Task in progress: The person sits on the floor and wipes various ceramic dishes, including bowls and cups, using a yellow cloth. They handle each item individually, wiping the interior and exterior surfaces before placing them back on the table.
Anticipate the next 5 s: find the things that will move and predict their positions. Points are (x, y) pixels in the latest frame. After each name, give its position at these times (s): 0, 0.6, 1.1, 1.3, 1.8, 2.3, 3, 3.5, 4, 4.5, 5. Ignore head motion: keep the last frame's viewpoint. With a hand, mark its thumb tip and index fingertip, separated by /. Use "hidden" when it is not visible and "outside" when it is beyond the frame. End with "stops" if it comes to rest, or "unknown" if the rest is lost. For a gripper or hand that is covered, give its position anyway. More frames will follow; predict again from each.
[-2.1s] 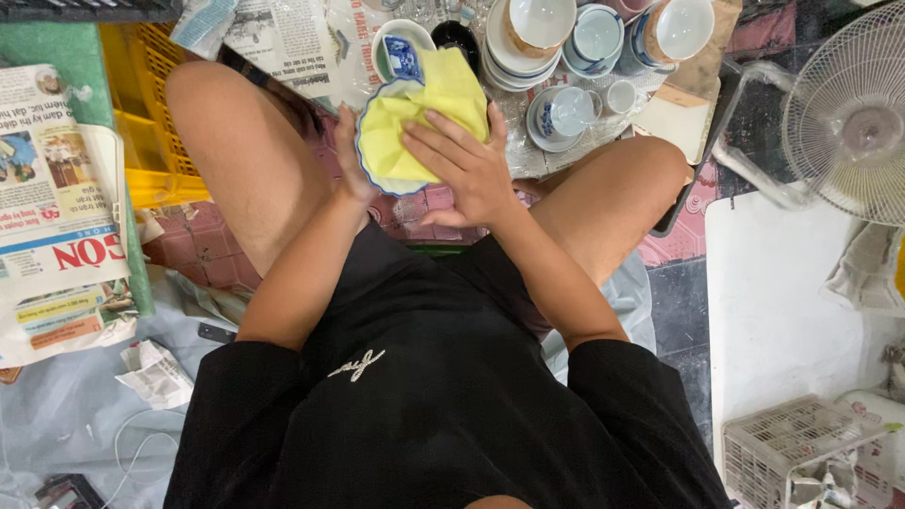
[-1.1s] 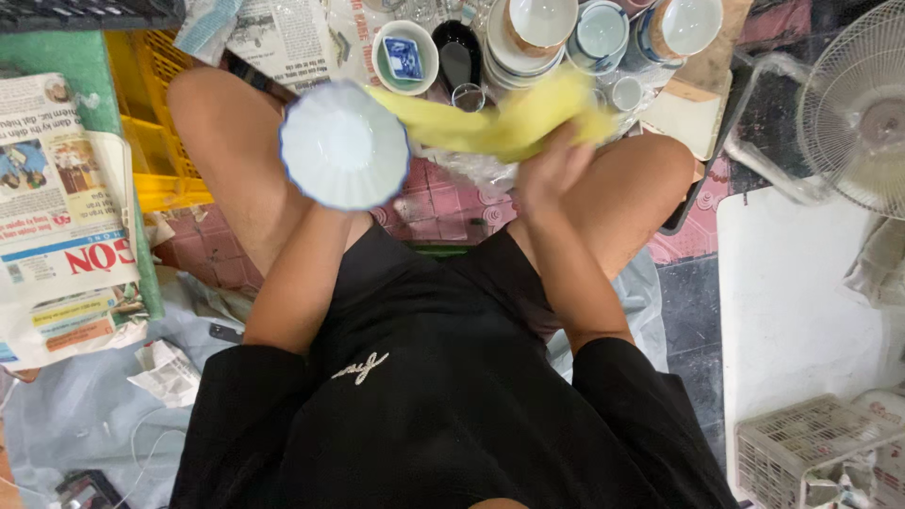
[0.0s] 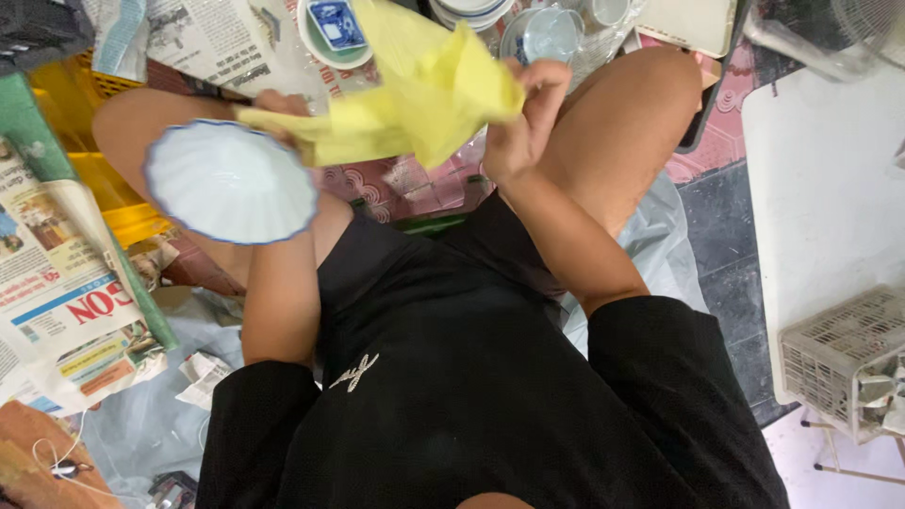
fluted ceramic bowl with blue rim: (231, 181) (300, 199) (368, 177) (391, 110) (339, 141) (379, 137) (395, 126) (375, 84) (397, 115) (402, 116) (403, 107)
yellow cloth: (424, 92) (377, 222) (408, 112) (348, 172) (341, 181) (382, 132) (400, 187) (395, 142) (408, 178) (411, 182) (413, 170)
left hand: (231, 138)/(293, 128) (304, 160)/(342, 155) (310, 130)/(371, 107) (366, 134)/(392, 104) (273, 114)/(350, 89) (327, 98)/(380, 94) (366, 161)/(398, 120) (329, 98)/(384, 80) (354, 125)/(400, 107) (399, 171)/(387, 83) (368, 122)/(404, 96)
right hand: (495, 100)/(506, 91) (396, 221)/(397, 183) (472, 121)/(452, 102) (376, 182)/(360, 145) (363, 195)/(330, 179) (401, 166)/(367, 145) (420, 188)/(416, 168) (436, 198)/(424, 142) (422, 163)/(419, 157) (417, 164)/(419, 146) (430, 152)/(426, 144)

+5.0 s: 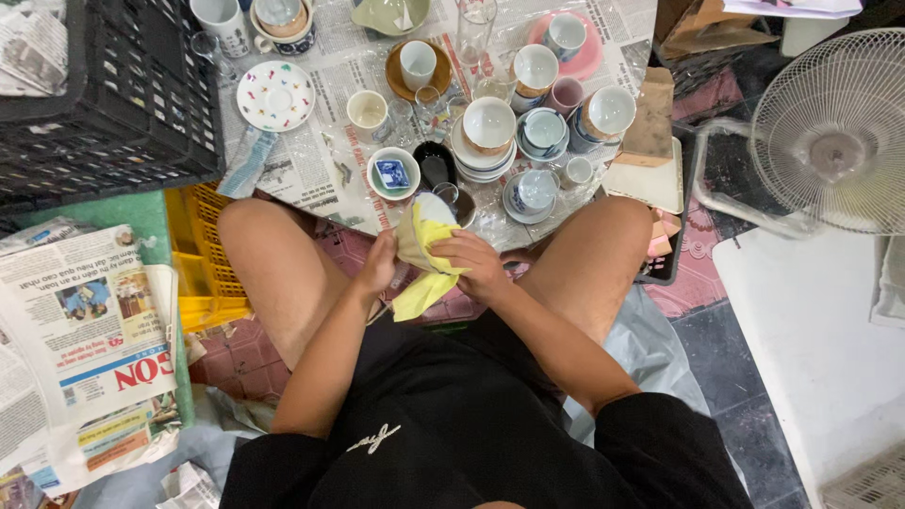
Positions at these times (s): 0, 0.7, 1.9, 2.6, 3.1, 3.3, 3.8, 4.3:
fluted ceramic bowl with blue rim: (423, 232) (433, 224) (431, 224) (435, 220) (438, 218) (437, 216) (434, 212) (440, 220)
left hand: (397, 242)/(423, 227) (427, 252)/(428, 212) (420, 246)/(421, 209) (436, 251)/(413, 189) (415, 221)/(427, 207) (421, 227)/(428, 210) (436, 244)/(412, 191) (438, 248)/(414, 200)
right hand: (443, 263)/(439, 256) (448, 258)/(450, 243) (446, 260)/(446, 246) (453, 254)/(445, 240) (454, 252)/(446, 237) (457, 249)/(449, 235) (458, 247)/(453, 236) (456, 251)/(446, 237)

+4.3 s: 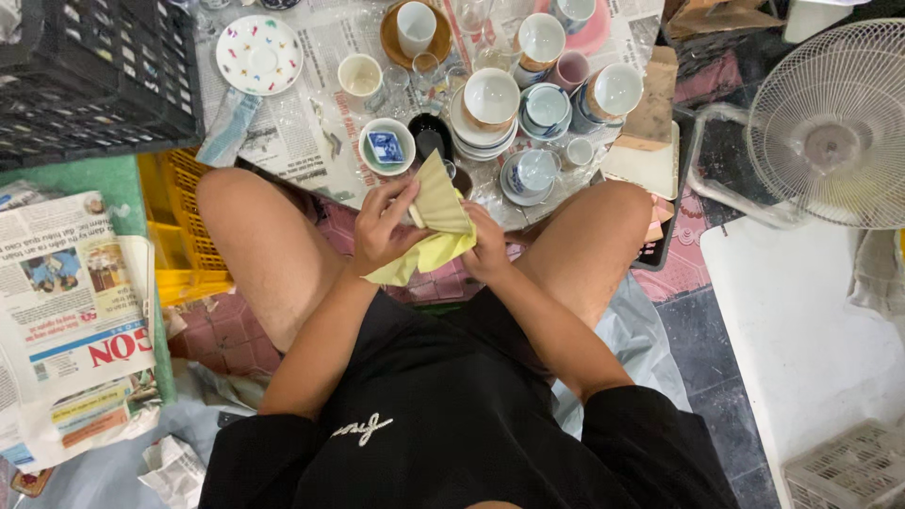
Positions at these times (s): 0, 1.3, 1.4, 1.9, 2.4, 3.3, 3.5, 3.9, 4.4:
yellow cloth: (431, 253) (439, 247) (436, 251) (439, 250) (438, 252) (436, 228) stops
left hand: (437, 226)/(414, 174) (401, 225)/(420, 209) (410, 229)/(419, 204) (432, 238)/(407, 188) (408, 220)/(414, 189) (406, 229)/(408, 182) (427, 244)/(410, 172) (418, 237)/(409, 172) (413, 231)/(409, 173)
right hand: (455, 229)/(445, 214) (440, 245)/(444, 228) (442, 244)/(446, 228) (452, 244)/(446, 228) (452, 247)/(437, 224) (445, 244)/(437, 228) (443, 243)/(440, 228) (453, 244)/(445, 229) (459, 243)/(445, 224)

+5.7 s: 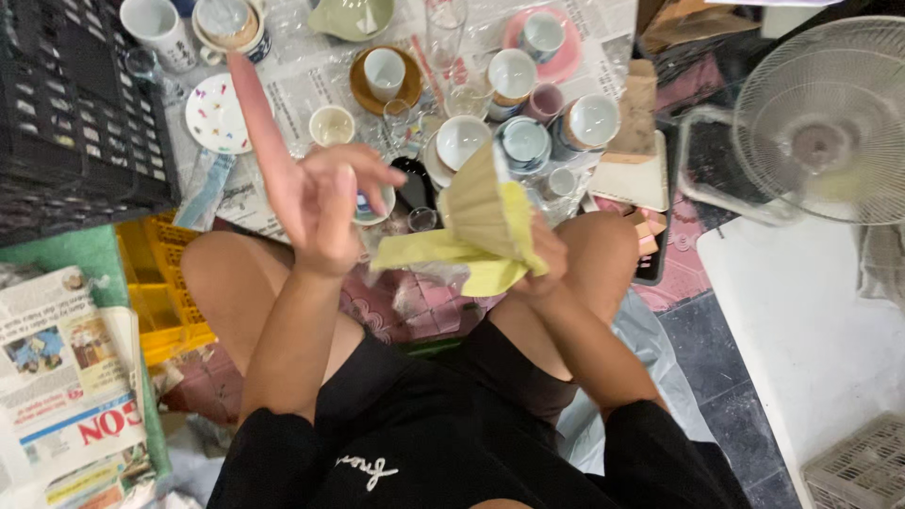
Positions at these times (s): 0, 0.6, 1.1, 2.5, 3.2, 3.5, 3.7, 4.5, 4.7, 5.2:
fluted ceramic bowl with blue rim: (479, 199) (483, 187) (397, 154) (406, 247) (422, 283) (429, 303) (433, 299) (431, 295) (424, 288) (412, 287)
yellow cloth: (481, 257) (470, 244) (436, 202) (404, 292) (433, 327) (446, 338) (444, 346) (440, 332) (439, 329) (420, 323)
left hand: (347, 168)/(231, 88) (385, 154)/(374, 91) (327, 185)/(391, 145) (341, 245)/(393, 231) (386, 310)/(406, 254) (437, 358)/(405, 262) (394, 339)/(408, 264) (443, 336)/(407, 269) (410, 333)/(408, 264) (390, 303)/(403, 275)
right hand: (493, 246)/(494, 226) (477, 226)/(473, 213) (434, 212)/(429, 197) (421, 325)/(416, 302) (437, 343)/(435, 325) (450, 358)/(449, 337) (455, 359)/(451, 342) (448, 343)/(456, 326) (447, 334)/(451, 321) (436, 330)/(436, 319)

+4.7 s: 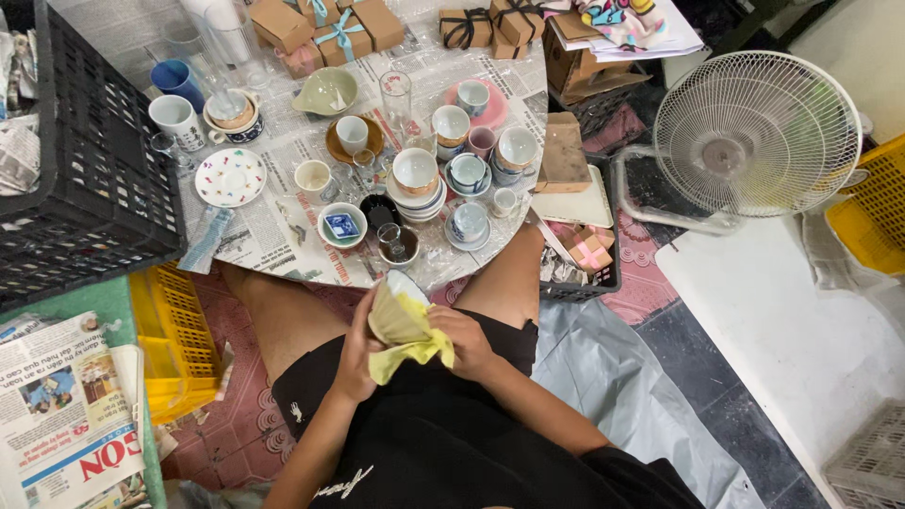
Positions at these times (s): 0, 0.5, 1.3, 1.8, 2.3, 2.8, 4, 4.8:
fluted ceramic bowl with blue rim: (396, 307) (388, 315) (390, 309) (382, 328) (380, 328) (384, 334) (379, 342) (385, 330)
yellow cloth: (414, 344) (397, 340) (407, 344) (394, 350) (403, 364) (401, 367) (397, 368) (415, 358)
left hand: (386, 343)/(380, 291) (372, 335)/(382, 314) (382, 345)/(351, 294) (370, 342)/(361, 307) (397, 362)/(356, 313) (376, 354)/(366, 312) (380, 365)/(371, 327) (370, 361)/(363, 310)
right hand: (422, 348)/(424, 334) (412, 346)/(411, 334) (414, 340)/(402, 327) (406, 355)/(401, 344) (402, 362)/(399, 354) (413, 369)/(409, 357) (402, 382)/(402, 366) (420, 360)/(411, 348)

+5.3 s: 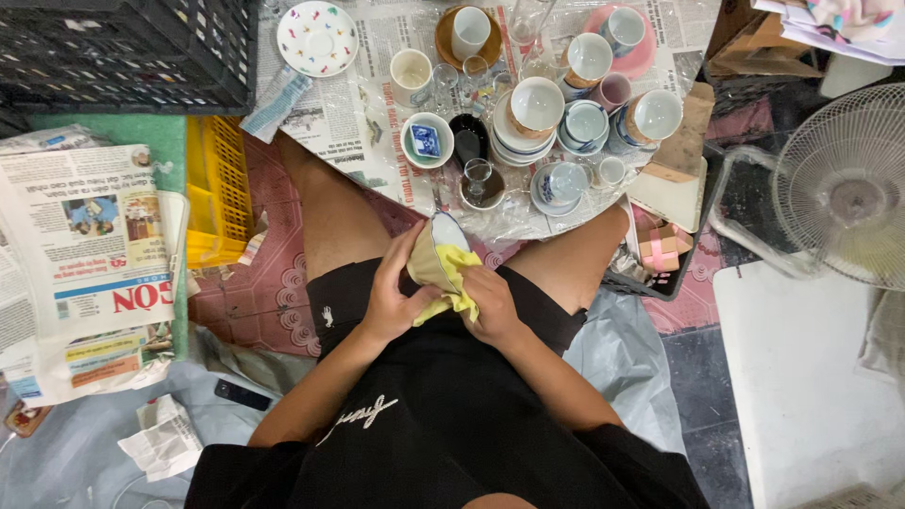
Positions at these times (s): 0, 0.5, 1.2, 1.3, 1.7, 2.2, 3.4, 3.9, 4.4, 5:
fluted ceramic bowl with blue rim: (437, 252) (427, 243) (436, 233) (438, 230) (452, 233) (449, 232) (431, 240) (437, 240) (440, 237) (439, 233)
yellow cloth: (454, 283) (444, 284) (453, 242) (459, 235) (484, 245) (472, 251) (445, 250) (452, 246) stops
left hand: (438, 292)/(418, 232) (424, 279)/(412, 224) (395, 246)/(431, 228) (416, 257)/(434, 216) (437, 273)/(427, 214) (428, 263)/(435, 225) (403, 231)/(435, 232) (430, 261)/(433, 227) (412, 232)/(440, 240) (431, 256)/(431, 221)
right hand: (451, 299)/(454, 287) (450, 293)/(449, 277) (458, 277)/(461, 270) (464, 274)/(470, 265) (480, 271)/(484, 258) (461, 280)/(473, 268) (437, 277)/(442, 267) (443, 270)/(454, 263) stops

